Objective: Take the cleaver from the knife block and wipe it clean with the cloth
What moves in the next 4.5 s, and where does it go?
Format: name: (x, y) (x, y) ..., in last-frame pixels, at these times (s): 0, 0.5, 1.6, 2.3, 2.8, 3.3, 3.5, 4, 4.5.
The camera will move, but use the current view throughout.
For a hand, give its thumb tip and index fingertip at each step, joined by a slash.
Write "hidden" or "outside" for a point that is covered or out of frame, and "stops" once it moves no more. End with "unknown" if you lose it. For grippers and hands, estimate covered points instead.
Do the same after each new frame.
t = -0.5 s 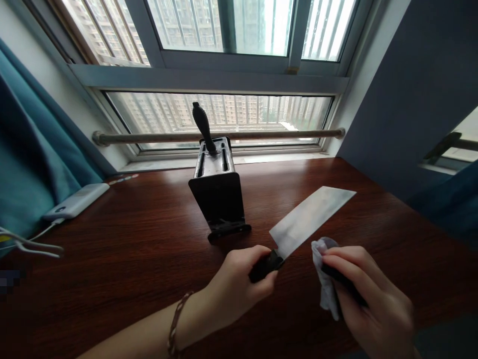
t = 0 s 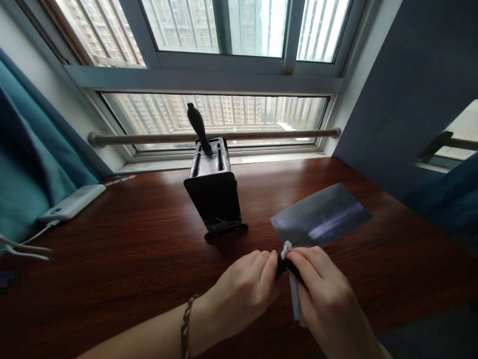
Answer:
steel cleaver with black handle: (310, 225) (300, 227) (289, 234) (287, 228) (277, 250) (284, 234) (283, 230) (282, 230) (275, 237)
white cleaning cloth with black pad: (294, 281) (294, 286) (291, 243) (287, 236) (337, 223) (341, 231) (330, 234) (295, 233) (295, 228)
left hand: (273, 276)/(281, 267) (265, 273)/(276, 265) (257, 277)/(264, 272) (254, 282)/(260, 275) (249, 283)/(254, 276) (270, 281)/(265, 264) (269, 269)/(266, 262) (268, 270)/(276, 263) (264, 272)/(272, 272)
right hand: (299, 269)/(284, 259) (296, 271)/(278, 260) (286, 256)/(273, 245) (269, 253)/(258, 247) (333, 210)/(328, 205) (342, 222)/(336, 209) (331, 229)/(325, 215) (297, 249)/(283, 238) (304, 244)/(290, 233)

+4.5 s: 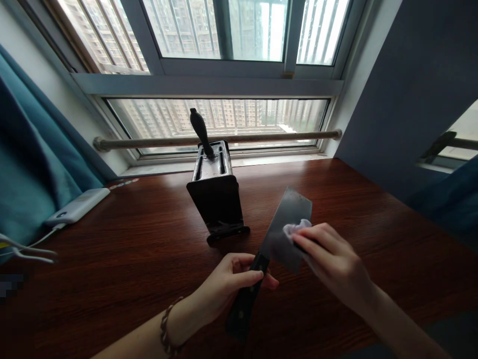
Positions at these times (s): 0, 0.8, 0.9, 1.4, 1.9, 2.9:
steel cleaver with black handle: (278, 240) (286, 265) (284, 266) (283, 266) (274, 259) (275, 248)
white cleaning cloth with black pad: (297, 231) (315, 207) (302, 213) (296, 218) (312, 215) (291, 230)
left hand: (267, 275)/(275, 275) (268, 293)/(275, 297) (268, 294)/(275, 298) (268, 298)/(272, 303) (258, 282)/(265, 291) (261, 274)/(257, 278)
right hand: (306, 247)/(292, 236) (316, 207)/(308, 199) (307, 225)/(296, 214) (300, 225)/(289, 219) (312, 216)/(304, 210) (293, 235)/(286, 228)

